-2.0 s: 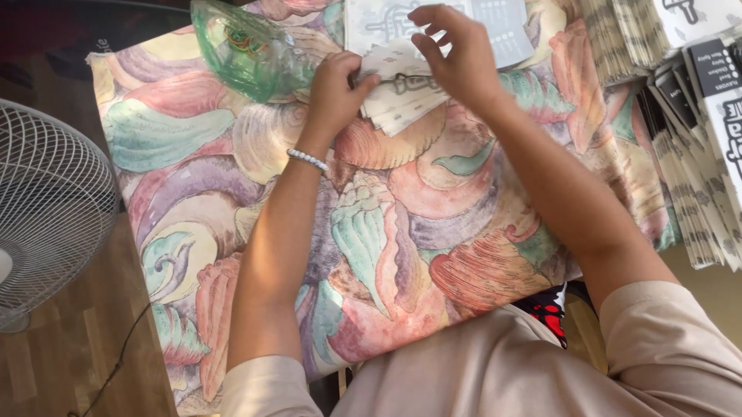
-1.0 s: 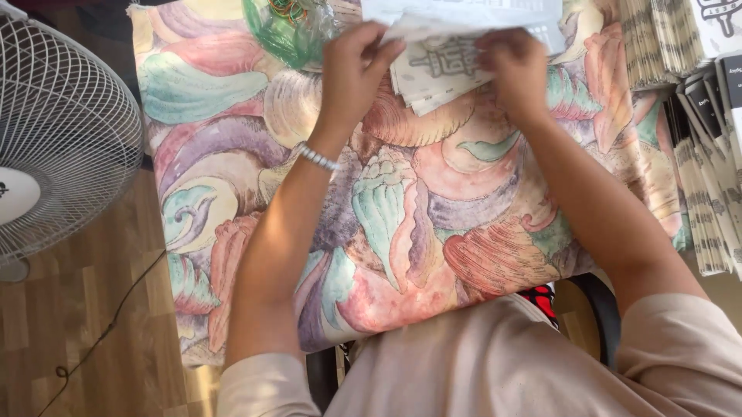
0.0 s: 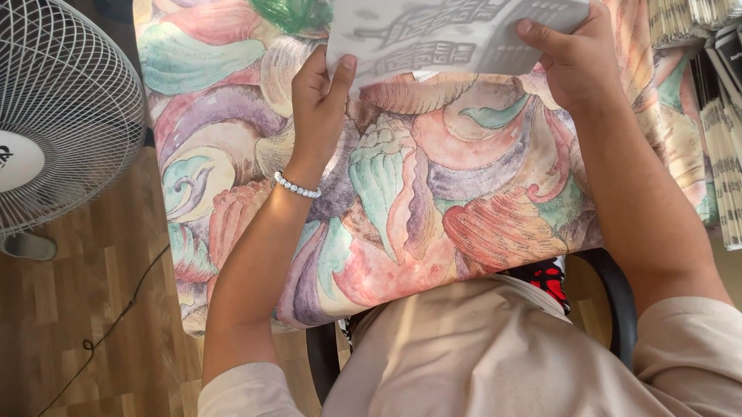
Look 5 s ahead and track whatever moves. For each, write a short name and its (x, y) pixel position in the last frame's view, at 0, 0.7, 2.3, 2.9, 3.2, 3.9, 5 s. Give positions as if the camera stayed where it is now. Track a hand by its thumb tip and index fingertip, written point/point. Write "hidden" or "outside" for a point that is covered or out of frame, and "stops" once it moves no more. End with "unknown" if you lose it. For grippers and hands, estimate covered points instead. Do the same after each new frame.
printed shawarma paper wrapper: (446, 32) (438, 46) (465, 138) (455, 187) (451, 189) (447, 190) (444, 192)
left hand: (349, 60)/(356, 51) (348, 68)/(355, 57) (389, 183)/(368, 209) (383, 133)/(388, 133) (379, 135)/(384, 134) (354, 134)/(359, 141) (362, 139)/(368, 142)
right hand: (517, 29)/(533, 2) (498, 38)/(524, 9) (474, 46)/(471, 52) (430, 129)/(424, 127) (447, 122)/(442, 127) (460, 131)/(420, 130) (442, 132)/(388, 130)

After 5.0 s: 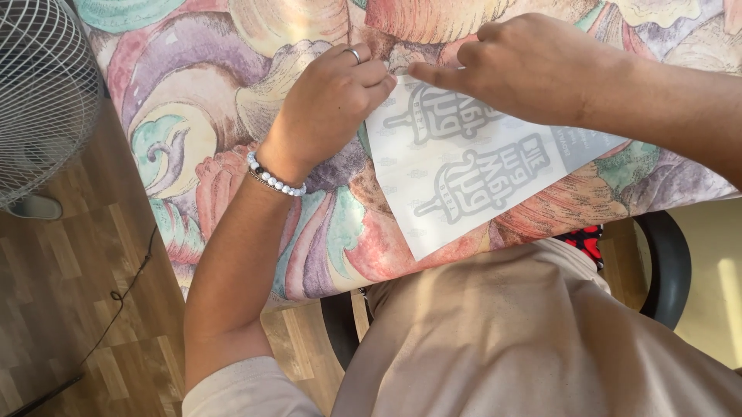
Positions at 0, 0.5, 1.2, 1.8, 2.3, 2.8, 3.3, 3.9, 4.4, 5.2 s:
printed shawarma paper wrapper: (487, 151) (483, 152) (491, 150) (497, 143) (497, 145) (494, 145) (495, 139) (494, 135) (490, 140) (577, 97)
left hand: (379, 83)/(386, 86) (386, 84)/(381, 86) (403, 106)/(424, 72) (405, 109)/(425, 70) (402, 104)/(450, 67) (407, 101)/(465, 66) (420, 106)/(459, 64) (391, 99)/(433, 61) (391, 97)/(436, 70) (517, 78)/(480, 78)
right hand: (487, 67)/(413, 67) (488, 71)/(434, 68) (490, 74)/(448, 66) (593, 44)/(546, 31) (604, 49)/(530, 54) (612, 52)/(526, 54) unknown

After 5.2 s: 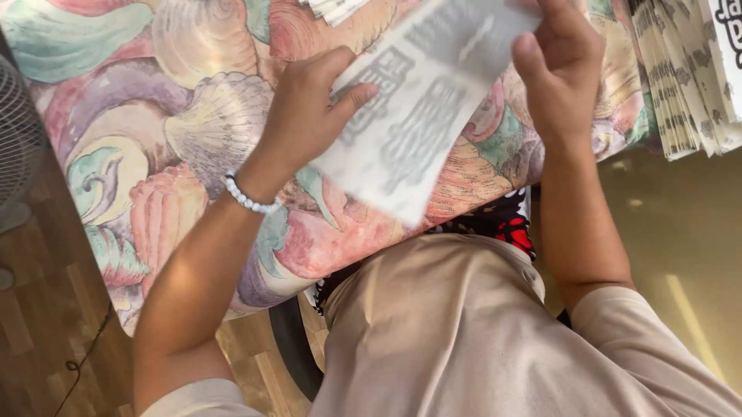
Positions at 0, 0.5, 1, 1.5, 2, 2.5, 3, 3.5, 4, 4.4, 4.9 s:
printed shawarma paper wrapper: (423, 98) (417, 42) (420, 106) (400, 114) (398, 108) (405, 110) (406, 114) (401, 115) (397, 114) (404, 116) (404, 115)
left hand: (376, 89)/(350, 92) (339, 98)/(350, 82) (304, 118)/(298, 75) (314, 114)/(316, 104) (317, 132)/(325, 125) (331, 181)/(338, 171) (325, 172)/(332, 179) (322, 178)/(333, 175) (319, 176)/(326, 177) (320, 174)/(327, 181) (328, 180)/(341, 174)
right hand: (516, 34)/(505, 4) (436, 66)/(439, 59) (417, 57)/(425, 39) (378, 57)/(368, 33) (367, 183)/(358, 173) (366, 187)/(359, 176) (357, 169)/(352, 155) (369, 160)/(360, 161) (377, 157)/(375, 158) (416, 144)/(410, 149) (390, 156)/(390, 154)

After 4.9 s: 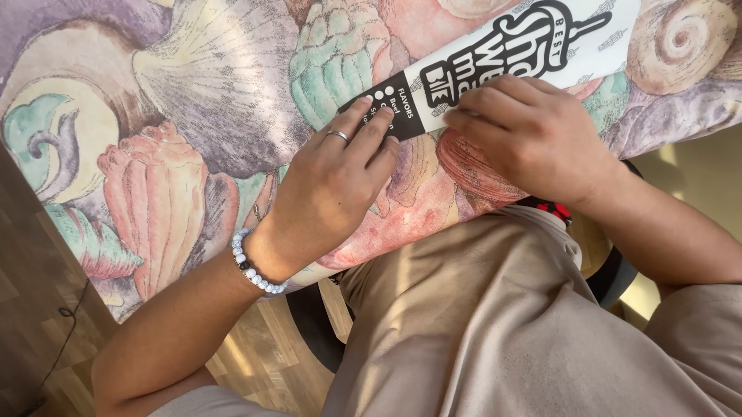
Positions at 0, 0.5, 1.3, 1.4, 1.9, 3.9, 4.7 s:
left hand: (374, 153)/(389, 144) (379, 147)/(375, 163) (378, 147)/(387, 154) (381, 144)/(389, 151) (385, 142)/(388, 149) (386, 155)/(436, 117) (365, 146)/(394, 119)
right hand: (456, 120)/(455, 118) (501, 107)/(494, 104) (507, 107)/(508, 101) (475, 114)/(479, 110) (512, 101)/(515, 102) outside/(612, 18) (460, 82)/(416, 55)

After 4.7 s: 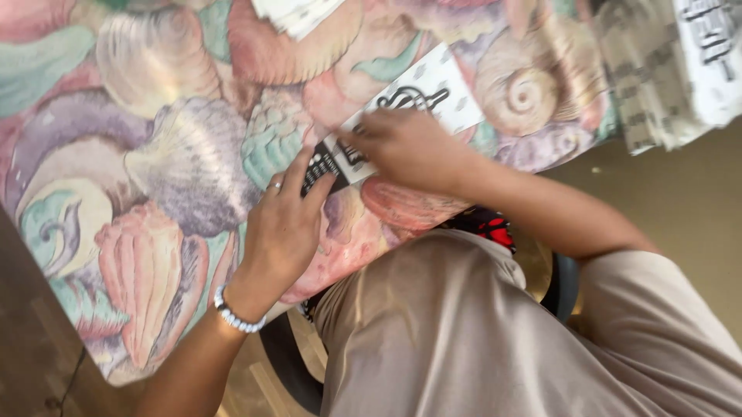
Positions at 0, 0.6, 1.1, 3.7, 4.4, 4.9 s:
printed shawarma paper wrapper: (394, 125) (389, 134) (384, 129) hidden hidden outside
left hand: (308, 199)/(328, 176) (314, 206)/(353, 164) (310, 211)/(342, 173) (305, 29)/outside (295, 22)/(291, 3) outside
right hand: (374, 144)/(338, 130) (443, 68)/(429, 70) (423, 129)/(411, 116) unknown

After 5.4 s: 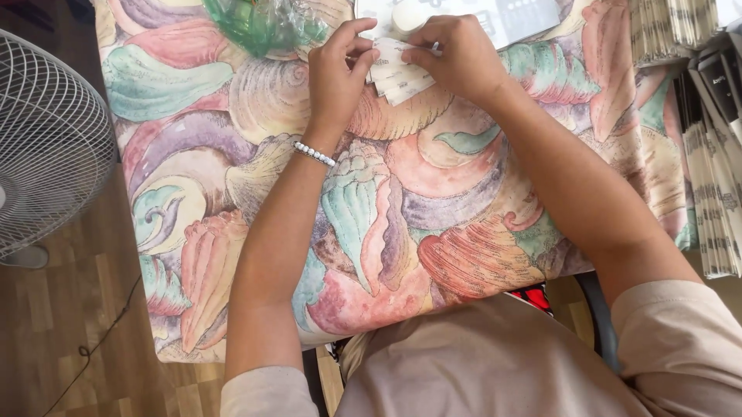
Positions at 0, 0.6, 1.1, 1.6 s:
small round white paperweight: (409, 15) (409, 15) (409, 15) outside
printed shawarma paper wrapper: (446, 14) (447, 19) (444, 28) outside
left hand: (375, 52)/(373, 22) (380, 49)/(368, 13) (382, 47)/(384, 39) outside

